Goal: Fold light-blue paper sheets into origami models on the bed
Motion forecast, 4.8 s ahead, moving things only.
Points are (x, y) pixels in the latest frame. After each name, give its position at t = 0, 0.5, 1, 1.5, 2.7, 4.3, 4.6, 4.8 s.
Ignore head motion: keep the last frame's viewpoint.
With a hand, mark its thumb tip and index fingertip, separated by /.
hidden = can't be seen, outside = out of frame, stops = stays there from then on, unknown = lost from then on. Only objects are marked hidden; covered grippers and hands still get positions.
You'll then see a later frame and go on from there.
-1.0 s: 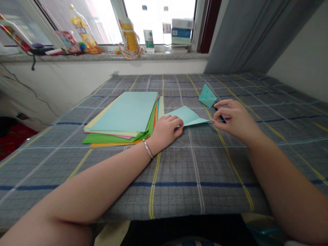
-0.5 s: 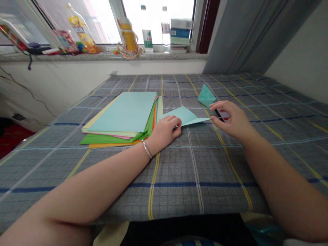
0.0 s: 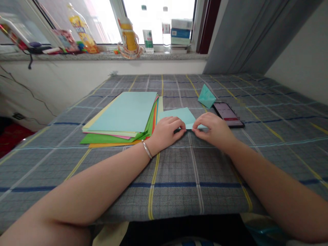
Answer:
light-blue paper sheet with creases: (184, 118) (185, 119) (189, 119) (191, 119) (193, 119) (188, 125) (192, 130) (195, 131)
left hand: (184, 130)/(183, 130) (183, 131)/(182, 131) (181, 129)/(181, 130) (180, 128)/(180, 130) (175, 122)/(176, 123) (174, 121)/(170, 113) (173, 123)/(173, 110) (184, 134)/(193, 133)
right hand: (195, 129)/(195, 130) (200, 128)/(199, 131) (211, 121)/(211, 122) (218, 117)/(220, 117) (219, 112)/(220, 112) (201, 130)/(199, 126) (206, 136)/(207, 125) (207, 137)/(205, 126)

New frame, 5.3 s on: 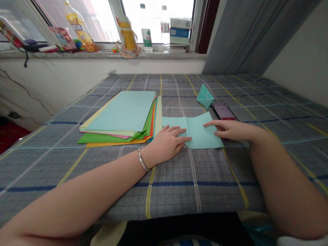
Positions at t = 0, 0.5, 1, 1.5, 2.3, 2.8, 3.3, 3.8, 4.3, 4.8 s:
left hand: (183, 144)/(191, 140) (182, 142)/(188, 140) (182, 139)/(187, 133) (178, 138)/(184, 129) (180, 138)/(184, 129) (184, 140)/(186, 128) (183, 140)/(189, 131) (180, 134)/(186, 125) (184, 138)/(190, 131) (185, 139)/(192, 130)
right hand: (214, 135)/(204, 127) (215, 137)/(206, 131) (199, 140)/(198, 142) (200, 137)/(206, 140) (197, 130)/(203, 132) (197, 130)/(204, 133) (197, 130)/(200, 132) stops

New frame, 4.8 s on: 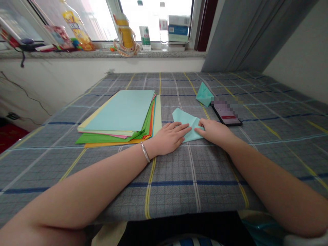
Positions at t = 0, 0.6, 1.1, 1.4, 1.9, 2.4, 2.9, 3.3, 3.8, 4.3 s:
light-blue paper sheet with creases: (192, 125) (190, 125) (187, 123) (187, 124) (188, 124) (192, 126) (194, 127) (193, 128) (186, 124) (184, 120)
left hand: (184, 138)/(191, 129) (185, 138)/(191, 129) (184, 140)/(188, 127) (176, 136)/(183, 125) (184, 142)/(189, 125) (184, 142)/(192, 132) (182, 142)/(190, 132) (183, 142)/(189, 134) (182, 144)/(186, 136) (183, 130)/(179, 132)
right hand: (195, 129)/(199, 129) (195, 128)/(197, 125) (188, 138)/(193, 136) (188, 138)/(193, 136) (186, 140)/(194, 136) (194, 141)/(205, 135) (215, 138)/(225, 135) (214, 127)/(215, 127) (195, 138)/(191, 139) (193, 127)/(191, 129)

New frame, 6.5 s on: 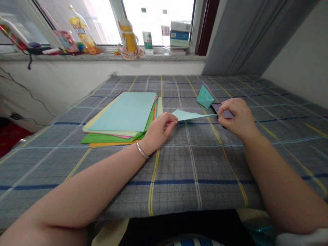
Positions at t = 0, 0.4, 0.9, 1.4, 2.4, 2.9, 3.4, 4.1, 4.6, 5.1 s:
light-blue paper sheet with creases: (188, 115) (189, 118) (187, 122) (187, 122) (191, 118) (191, 125) (187, 125) (187, 138) (186, 134) (186, 120)
left hand: (175, 122)/(175, 123) (181, 127)/(179, 129) (185, 129)/(183, 130) (186, 131)/(183, 133) (160, 114)/(158, 119) (186, 133)/(189, 124) (178, 125)/(184, 121) (178, 136)/(183, 134) (170, 133)/(174, 131) (165, 121)/(164, 122)
right hand: (221, 115)/(220, 116) (196, 126)/(197, 120) (191, 129)/(189, 133) (186, 136)/(186, 138) (204, 120)/(204, 123) (195, 128)/(196, 129) (199, 123)/(188, 125) (194, 136)/(182, 137) (202, 131)/(193, 132) (206, 122)/(204, 123)

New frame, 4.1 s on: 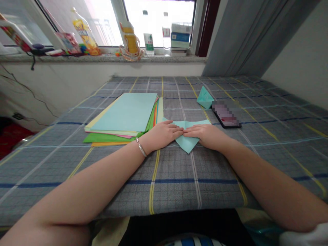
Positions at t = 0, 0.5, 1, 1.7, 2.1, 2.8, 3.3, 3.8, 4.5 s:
light-blue paper sheet with creases: (187, 138) (186, 135) (187, 121) (189, 130) (189, 135) (185, 136) (189, 137) (188, 134) (188, 130)
left hand: (178, 137)/(183, 135) (170, 133)/(174, 131) (166, 121)/(164, 123) (168, 125)/(168, 129) (169, 131)/(170, 127) (182, 146)/(184, 129) (185, 149)/(189, 136) (184, 148)/(185, 140) (183, 140)/(185, 139)
right hand: (194, 136)/(183, 137) (202, 132)/(193, 132) (206, 122)/(204, 123) (208, 124)/(209, 130) (208, 132)/(214, 136) (188, 138)/(183, 125) (191, 149)/(184, 131) (195, 147)/(189, 139) (195, 137)/(194, 139)

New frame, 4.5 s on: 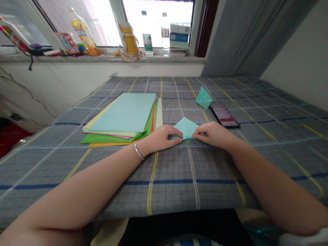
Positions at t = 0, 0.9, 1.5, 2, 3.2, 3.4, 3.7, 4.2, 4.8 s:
left hand: (181, 141)/(183, 139) (177, 137)/(176, 140) (178, 136)/(178, 138) (180, 134)/(181, 136) (170, 140)/(166, 139) (172, 137)/(166, 136) (178, 142)/(179, 134) (180, 143)/(184, 135) (183, 142)/(188, 137)
right hand: (194, 137)/(193, 139) (193, 137)/(192, 138) (194, 139)/(192, 141) (195, 135)/(192, 138) (192, 141)/(194, 140) (190, 142)/(186, 132) (192, 143)/(184, 137) (206, 139)/(195, 136) (206, 140)/(200, 135)

